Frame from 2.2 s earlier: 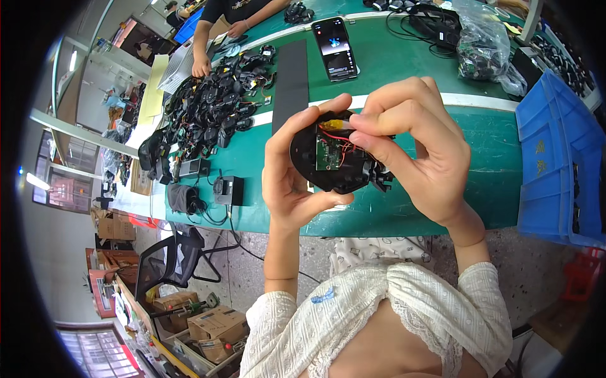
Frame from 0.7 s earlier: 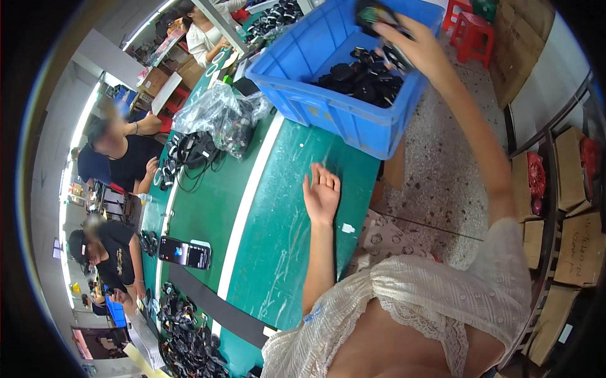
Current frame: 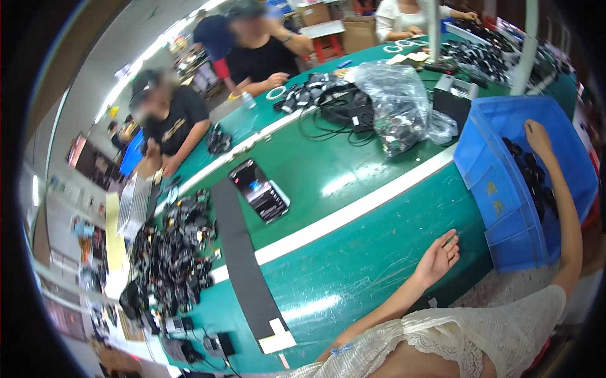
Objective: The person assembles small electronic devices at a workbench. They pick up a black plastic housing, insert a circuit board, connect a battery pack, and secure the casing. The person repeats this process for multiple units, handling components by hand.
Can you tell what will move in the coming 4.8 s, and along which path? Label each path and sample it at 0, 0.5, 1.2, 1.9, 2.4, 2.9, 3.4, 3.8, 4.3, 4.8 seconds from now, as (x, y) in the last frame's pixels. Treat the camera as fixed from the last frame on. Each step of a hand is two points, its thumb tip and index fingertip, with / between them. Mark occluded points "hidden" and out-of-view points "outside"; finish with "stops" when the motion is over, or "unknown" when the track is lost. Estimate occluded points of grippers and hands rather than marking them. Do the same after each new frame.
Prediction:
black plastic housing with circuit board and battery: hidden hidden hidden hidden hidden hidden hidden hidden (210, 219) (194, 216)
right hand: (525, 122)/(525, 124) (473, 249)/(472, 240) (354, 333)/(350, 329) (349, 328)/(346, 325) (356, 324)/(352, 322) (359, 325)/(356, 323) (352, 324)/(350, 322) (289, 348)/(282, 343) (286, 368)/(287, 364) (279, 365)/(281, 362)

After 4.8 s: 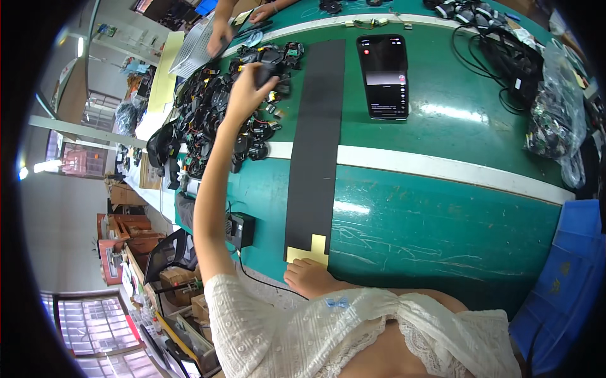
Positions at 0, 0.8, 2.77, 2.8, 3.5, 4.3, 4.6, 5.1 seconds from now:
black plastic housing with circuit board and battery: (266, 75) (293, 243) (396, 315) (393, 313) (349, 360) (353, 349) (353, 369) (364, 356)
left hand: (276, 79)/(259, 67) (276, 230)/(310, 224) (388, 326)/(399, 298) (395, 319)/(407, 295) (354, 359)/(363, 342) (353, 340)/(347, 330) (354, 364)/(355, 349) (372, 346)/(346, 338)
right hand: (288, 281)/(292, 279) (352, 285)/(376, 250) (409, 325)/(421, 301) (407, 326)/(420, 302) (396, 372)/(396, 355) (390, 368)/(389, 366) outside/(392, 370) (390, 362)/(382, 368)

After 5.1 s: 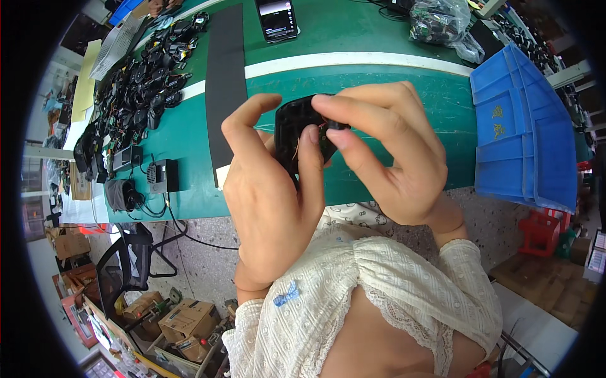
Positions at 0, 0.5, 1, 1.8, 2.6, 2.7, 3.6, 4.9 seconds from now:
black plastic housing with circuit board and battery: (303, 128) (307, 124) (306, 126) (308, 130) (318, 110) (319, 105) (335, 116) (336, 122)
left hand: (311, 130)/(270, 100) (317, 131)/(280, 118) (309, 137)/(280, 123) (308, 141)/(292, 116) (297, 108)/(291, 67) (304, 104)/(283, 60) (359, 137)/(311, 78) (369, 133)/(314, 81)
right hand: (341, 130)/(327, 103) (342, 113)/(325, 83) (337, 113)/(331, 94) (335, 119)/(331, 101) (339, 106)/(347, 87) (341, 99)/(350, 81) (358, 152)/(366, 125) (362, 167)/(369, 146)

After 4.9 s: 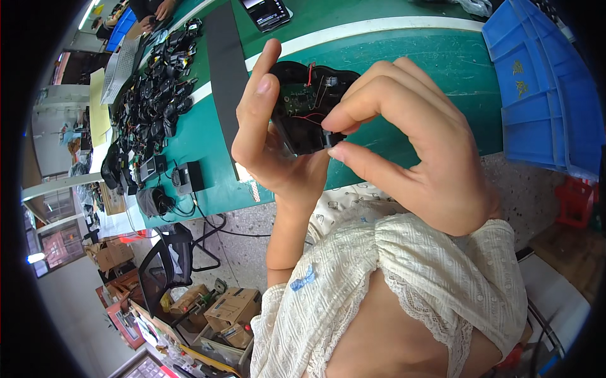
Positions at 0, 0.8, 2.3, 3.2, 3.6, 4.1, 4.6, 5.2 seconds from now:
black plastic housing with circuit board and battery: (308, 106) (318, 101) (359, 113) (329, 104) (292, 83) (297, 78) (291, 66) (335, 73)
left hand: (357, 108)/(264, 72) (349, 109)/(288, 65) (356, 124)/(356, 55) (344, 115)/(307, 31) (340, 93)/(248, 18) (341, 92)/(251, 14) (333, 84)/(246, 7) (327, 97)/(319, 46)
right hand: (349, 148)/(345, 126) (357, 132)/(355, 115) (364, 101)/(357, 88) (358, 121)/(345, 84) (349, 150)/(335, 102) (340, 137)/(338, 101) (324, 124)/(325, 93) (331, 92)/(333, 88)

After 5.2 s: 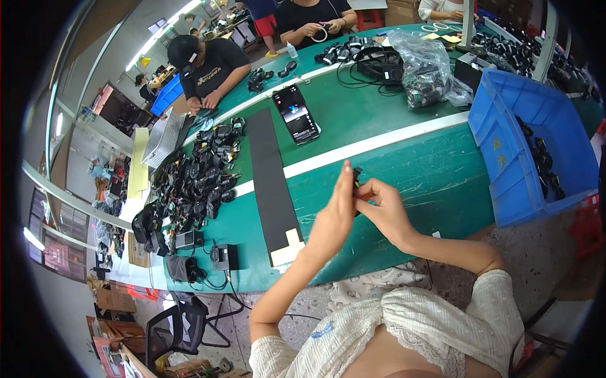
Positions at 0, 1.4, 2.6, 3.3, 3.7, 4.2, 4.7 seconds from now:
black plastic housing with circuit board and battery: (356, 187) (382, 208) (377, 192) (383, 201) (377, 219) stops
left hand: (350, 205)/(345, 168) (378, 231)/(383, 204) (384, 211)/(366, 188) (378, 210)/(376, 197) (376, 225)/(376, 206) (365, 227)/(365, 215) (361, 224)/(358, 218)
right hand: (353, 201)/(354, 198) (388, 221)/(386, 218) (376, 216)/(372, 207) (399, 209)/(380, 210) (402, 216)/(394, 184) (385, 218)/(376, 188) (378, 215)/(376, 193)

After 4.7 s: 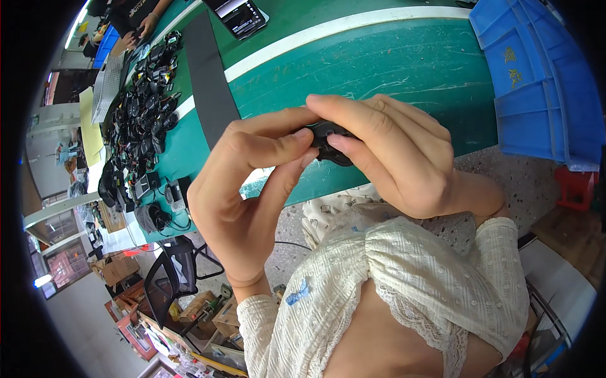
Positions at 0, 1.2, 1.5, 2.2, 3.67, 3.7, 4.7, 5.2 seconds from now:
black plastic housing with circuit board and battery: (329, 143) (348, 150) (354, 152) (329, 152) (242, 115) (241, 115) (275, 108) (258, 138)
left hand: (308, 150)/(298, 143) (328, 172)/(314, 141) (330, 169)/(320, 146) (324, 156)/(323, 143) (243, 125)/(237, 81) (242, 122)/(233, 78) (272, 119)/(249, 86) (256, 144)/(238, 115)
right hand: (340, 131)/(329, 95) (332, 154)/(366, 143) (336, 158)/(374, 147) (320, 147)/(317, 125) (307, 104)/(293, 73) (309, 103)/(293, 69) (324, 75)/(320, 65) (310, 96)/(298, 76)

